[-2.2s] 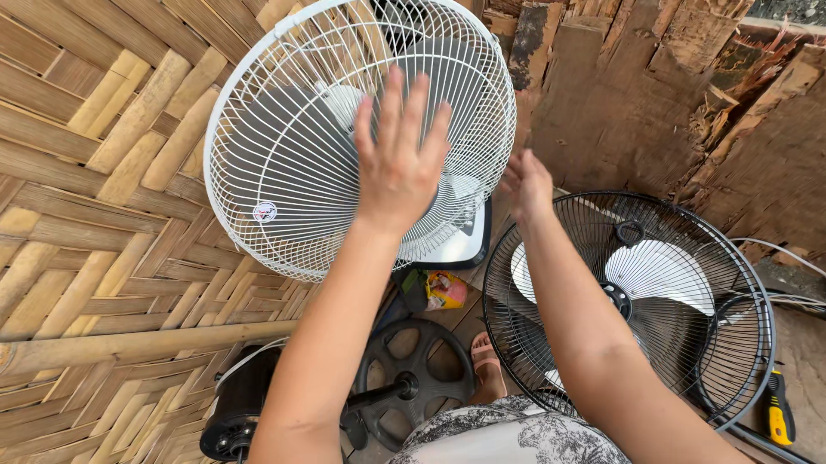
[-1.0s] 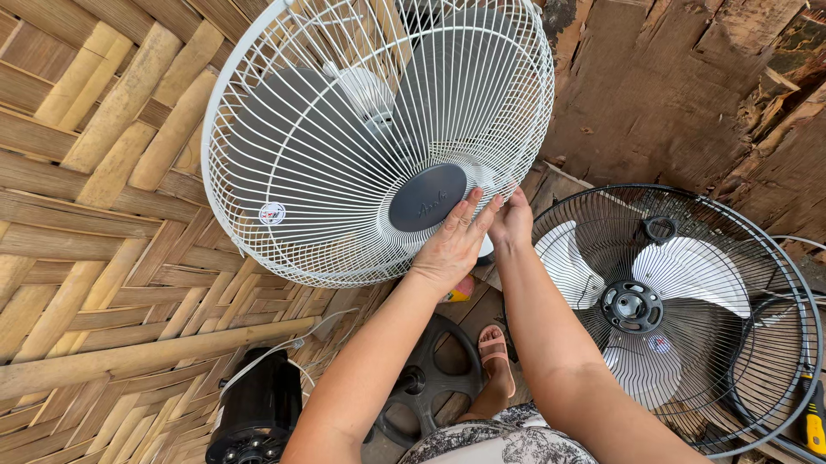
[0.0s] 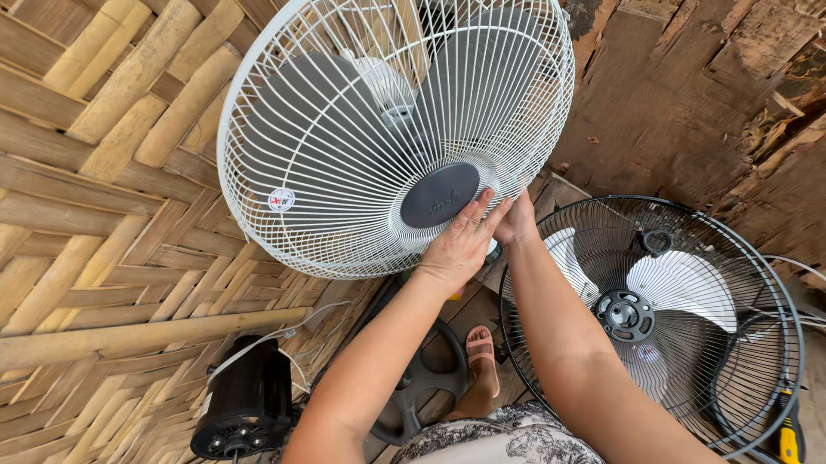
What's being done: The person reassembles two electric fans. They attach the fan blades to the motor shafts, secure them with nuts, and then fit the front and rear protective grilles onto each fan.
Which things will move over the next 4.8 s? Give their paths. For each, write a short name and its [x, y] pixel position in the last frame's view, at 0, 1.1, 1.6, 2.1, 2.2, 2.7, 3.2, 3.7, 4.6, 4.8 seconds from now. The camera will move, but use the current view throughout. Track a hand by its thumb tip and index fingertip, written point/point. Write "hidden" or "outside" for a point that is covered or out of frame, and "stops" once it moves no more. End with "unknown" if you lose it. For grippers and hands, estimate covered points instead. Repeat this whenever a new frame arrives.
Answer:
white desk fan with wire grille: [400, 144] [444, 133] [432, 145] [444, 136] [448, 133] [442, 137] [453, 129] [446, 135] [443, 155] [446, 171]
left hand: [477, 247]/[481, 217] [388, 251]/[406, 237] [385, 253]/[400, 224] [396, 253]/[410, 227] [395, 250]/[413, 226] [387, 248]/[412, 219] [395, 251]/[395, 244] [388, 254]/[400, 248] [322, 284]/[340, 260] [357, 267]/[324, 279]
right hand: [522, 174]/[490, 171] [528, 129]/[588, 73] [510, 126]/[561, 38] [539, 78]/outside [547, 79]/outside [533, 96]/[571, 3] [547, 89]/[593, 5] [504, 112]/outside [543, 205]/[574, 112] [570, 219]/[611, 134]

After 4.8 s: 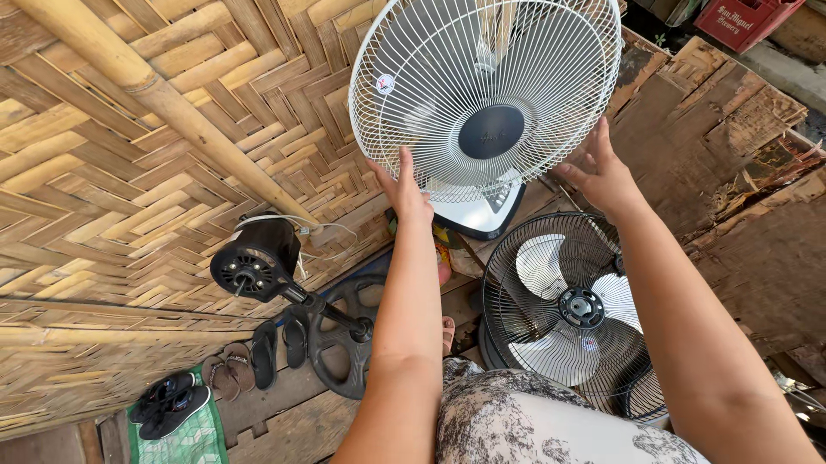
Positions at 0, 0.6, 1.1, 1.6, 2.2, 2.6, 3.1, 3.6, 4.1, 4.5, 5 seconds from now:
black rear wire grille with hub plate: [581, 308] [581, 308] [581, 308] [581, 308] [581, 308] [581, 308] [581, 308] [581, 308] [581, 308] [571, 296] [567, 295]
black plastic ring nut: [619, 264] [619, 264] [619, 264] [619, 264] [619, 264] [619, 264] [627, 270] [633, 343] [630, 363] [641, 361] [644, 361]
left hand: [401, 150]/[368, 164] [405, 143]/[357, 150] [442, 195]/[402, 183] [536, 322]/[534, 304] [573, 351]/[578, 321] [572, 352]/[575, 329] [560, 345]/[567, 325] [564, 328]/[574, 314] [494, 291]/[479, 267] [486, 288]/[473, 286] [484, 280]/[464, 274]
right hand: [560, 165]/[606, 115] [594, 187]/[644, 143] [606, 234]/[632, 191] [597, 348]/[612, 318] [600, 386]/[609, 361] [621, 324]/[630, 313] [605, 290]/[629, 259] [633, 346]/[650, 326] [636, 367]/[650, 355] [658, 376]/[662, 360] [662, 368]/[667, 360]

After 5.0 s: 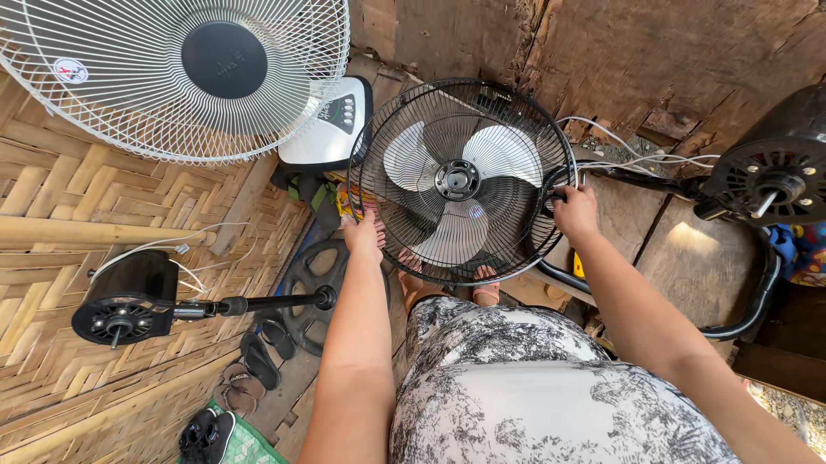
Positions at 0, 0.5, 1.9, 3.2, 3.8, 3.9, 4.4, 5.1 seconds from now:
black rear wire grille with hub plate: [457, 180] [459, 181] [525, 283] [679, 166] [666, 166] [672, 168] [698, 180] [688, 175]
black plastic ring nut: [554, 198] [568, 198] [665, 342] [634, 277] [646, 275] [648, 276] [669, 295] [719, 217]
left hand: [369, 212]/[354, 216] [364, 221]/[369, 220] [439, 212]/[451, 204] [541, 167]/[551, 148] [534, 149]/[536, 135] [537, 149]/[539, 133] [552, 124]/[557, 129] [547, 110]/[552, 116]
right hand: [556, 199]/[559, 189] [570, 198]/[576, 183] [668, 340]/[669, 333] [639, 276]/[638, 267] [651, 273]/[655, 263] [650, 275]/[652, 265] [672, 291]/[666, 287] [733, 218]/[734, 208]

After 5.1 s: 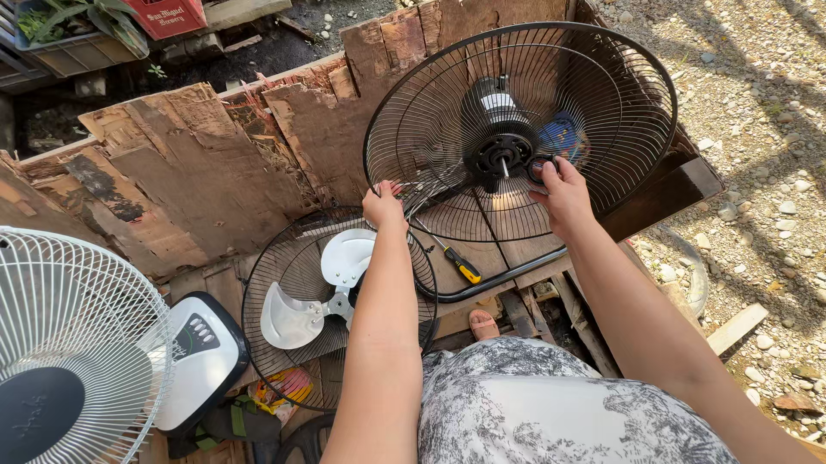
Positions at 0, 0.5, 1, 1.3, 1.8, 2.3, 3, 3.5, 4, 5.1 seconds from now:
black rear wire grille with hub plate: [506, 155] [491, 140] [482, 125] stops
black plastic ring nut: [542, 169] [527, 144] [512, 123] [516, 119] [519, 119] [515, 128] [515, 139] [515, 137] [511, 134] [505, 138]
left hand: [383, 184]/[390, 185] [367, 172]/[373, 172] [370, 172]/[372, 173] [398, 160]/[345, 145] [372, 170]/[374, 166] [370, 165]/[373, 163] [368, 169]/[371, 163] [362, 149]/[366, 149] [359, 153]/[366, 155] [372, 172]/[374, 170]
right hand: [547, 165]/[544, 157] [533, 137]/[522, 137] [519, 116]/[508, 122] [525, 114]/[511, 118] [531, 109]/[513, 115] [525, 120]/[510, 125] [526, 130]/[510, 133] [526, 129]/[511, 132] [522, 125]/[508, 131] [513, 129]/[500, 129]

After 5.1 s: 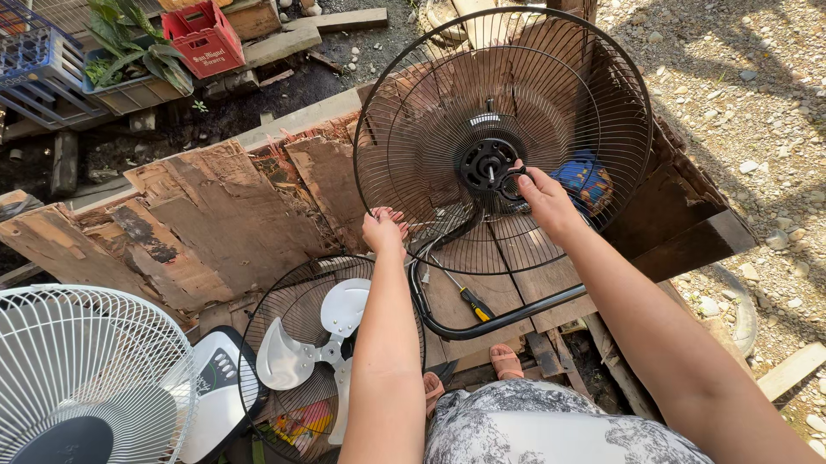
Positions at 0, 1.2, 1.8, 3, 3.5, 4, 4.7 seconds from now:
black rear wire grille with hub plate: [490, 165] [488, 161] [492, 163] [495, 153] [497, 148] stops
black plastic ring nut: [514, 184] [505, 193] [503, 198] [500, 180] [495, 156] stops
left hand: [385, 211]/[387, 209] [392, 221]/[395, 219] [439, 189]/[425, 153] [489, 187]/[480, 143] [492, 183]/[481, 132] [479, 170]/[481, 128] [485, 173]/[481, 131]
right hand: [521, 177]/[510, 174] [505, 210]/[509, 201] [497, 213]/[507, 206] [497, 199]/[506, 166] [484, 177]/[498, 141] [475, 165]/[501, 137] [484, 168]/[490, 138]

